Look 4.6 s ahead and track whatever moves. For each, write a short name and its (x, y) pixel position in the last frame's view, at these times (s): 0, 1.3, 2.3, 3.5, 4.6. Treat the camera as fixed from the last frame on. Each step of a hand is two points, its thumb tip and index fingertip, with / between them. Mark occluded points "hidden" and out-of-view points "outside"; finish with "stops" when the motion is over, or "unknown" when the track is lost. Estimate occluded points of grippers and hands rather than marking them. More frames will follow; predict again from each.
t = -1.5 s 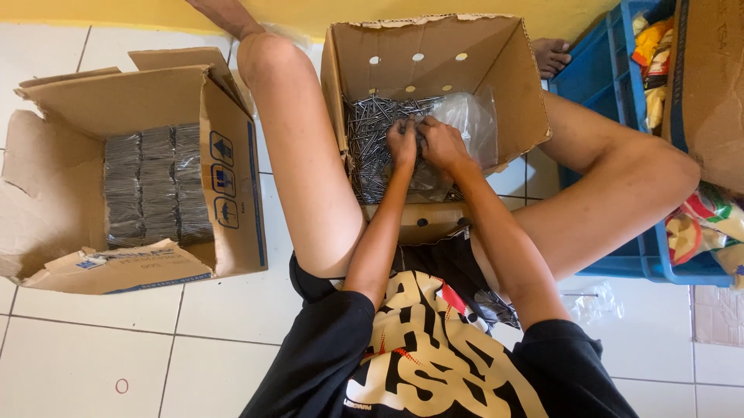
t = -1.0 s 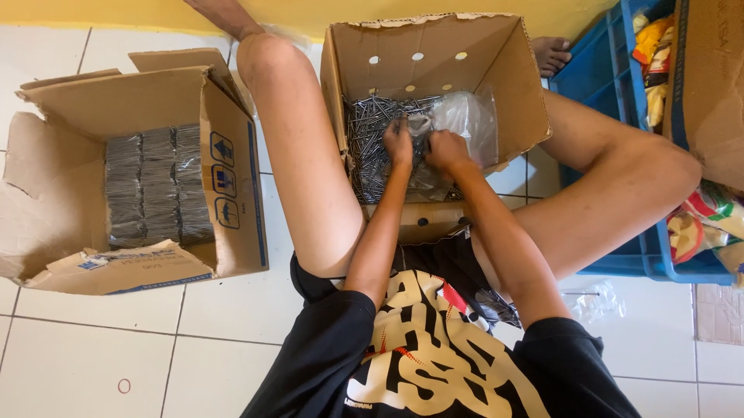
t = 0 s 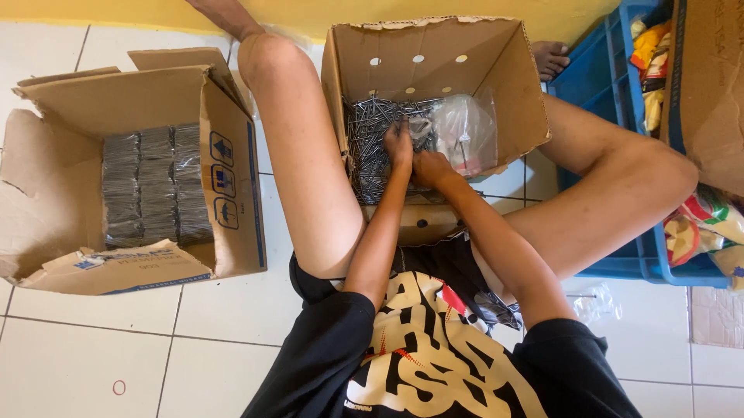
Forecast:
right hand: (412, 174)/(419, 170) (428, 161)/(431, 156) (432, 159)/(434, 153) (430, 122)/(432, 119) (422, 128)/(415, 123)

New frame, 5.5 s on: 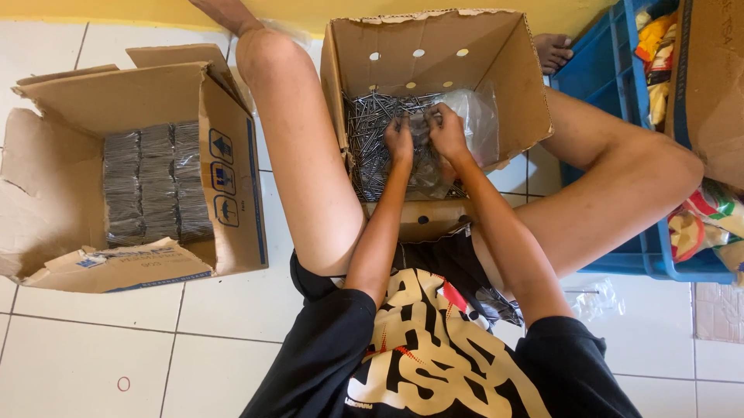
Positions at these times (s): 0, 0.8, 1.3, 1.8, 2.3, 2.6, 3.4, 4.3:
left hand: (409, 114)/(414, 126) (412, 117)/(415, 129) (415, 117)/(417, 129) (416, 118)/(416, 130) (427, 124)/(425, 134) (434, 131)/(431, 134) (424, 124)/(415, 128) (429, 127)/(422, 130)
right hand: (425, 116)/(421, 115) (424, 123)/(428, 121) (429, 124)/(426, 114) (426, 130)/(420, 113) (435, 129)/(436, 123) (432, 135)/(436, 125) (436, 122)/(436, 112) (436, 125)/(435, 120)

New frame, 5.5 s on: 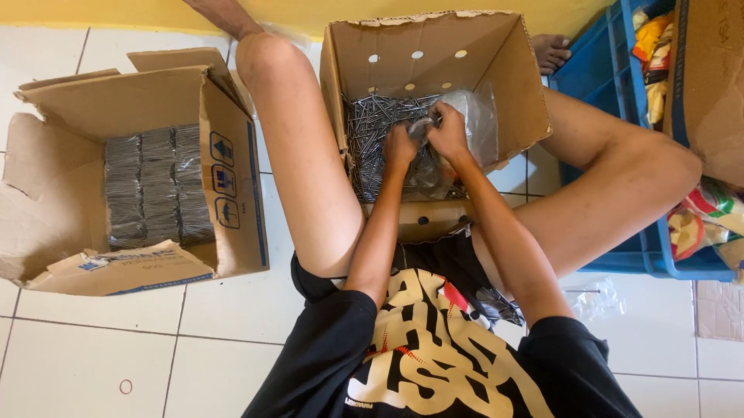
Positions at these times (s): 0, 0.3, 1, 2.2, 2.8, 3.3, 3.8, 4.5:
small clear plastic bag of nails: (421, 129) (418, 130) (413, 121) (415, 123) (415, 123) (414, 124) (409, 116) (408, 115)
left hand: (419, 137)/(415, 131) (416, 136)/(409, 133) (411, 123)/(413, 127) (410, 120)/(412, 124) (410, 121)/(411, 124) (410, 120)/(412, 124) (396, 115)/(402, 115) (402, 110)/(404, 109)
right hand: (429, 121)/(429, 120) (426, 122)/(428, 120) (437, 125)/(439, 115) (409, 177)/(422, 168) (416, 181)/(422, 172) (410, 184)/(420, 174) (405, 181)/(412, 170) (407, 186)/(412, 180)

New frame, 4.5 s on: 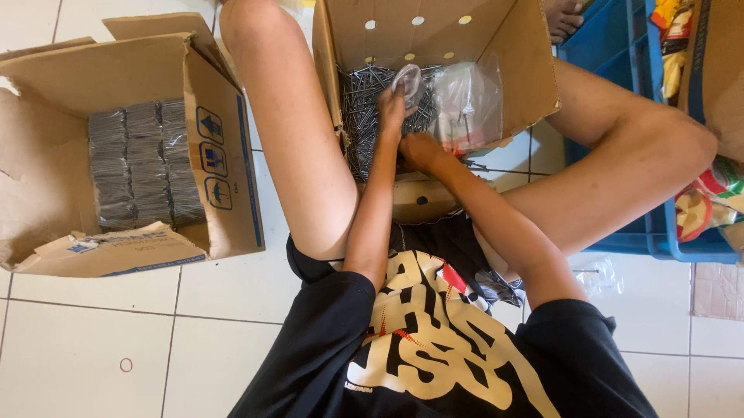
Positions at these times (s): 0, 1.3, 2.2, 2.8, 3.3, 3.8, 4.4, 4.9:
small clear plastic bag of nails: (408, 87) (406, 91) (415, 93) (419, 99) (422, 96) (421, 89) stops
left hand: (401, 81)/(404, 80) (397, 86)/(403, 88) (408, 83)/(410, 86) (415, 94)/(420, 92) (416, 91)/(423, 87) (413, 82)/(419, 75) (410, 85)/(414, 79) (411, 84)/(414, 79)
right hand: (406, 163)/(411, 157) (411, 164)/(414, 157) (428, 77)/(429, 70) (427, 97)/(425, 92) (429, 99)/(425, 91) (435, 86)/(429, 87) (431, 117)/(435, 110) (422, 137)/(423, 124)

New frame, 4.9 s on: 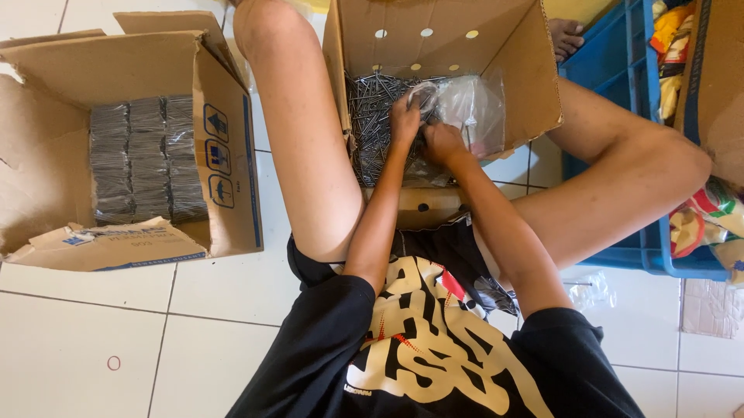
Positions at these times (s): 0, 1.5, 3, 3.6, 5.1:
right hand: (426, 147)/(427, 134) (438, 129)/(438, 126) (431, 107)/(430, 100) (434, 103)/(430, 98) (430, 137)/(434, 125)

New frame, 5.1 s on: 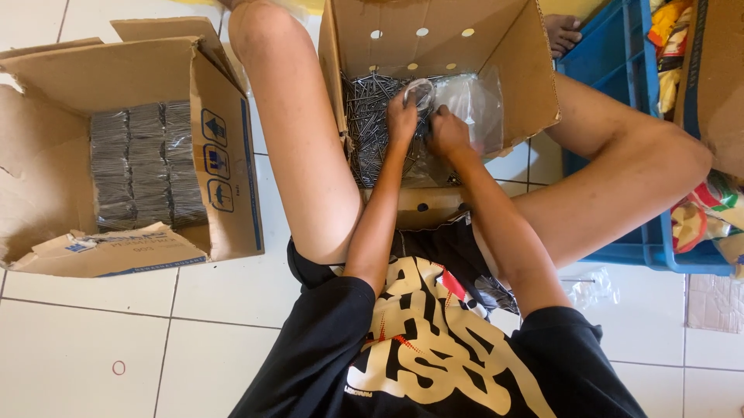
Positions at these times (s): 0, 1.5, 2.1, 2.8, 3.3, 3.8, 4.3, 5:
small bunch of steel nails: hidden hidden hidden hidden (415, 146) (450, 106) (460, 79) (439, 89)
right hand: (428, 136)/(432, 124) (409, 159)/(417, 153) (414, 162)/(419, 156) (413, 165)/(417, 161) (416, 157)/(417, 151) (446, 116)/(446, 109) (447, 77)/(457, 78) (433, 94)/(436, 91)

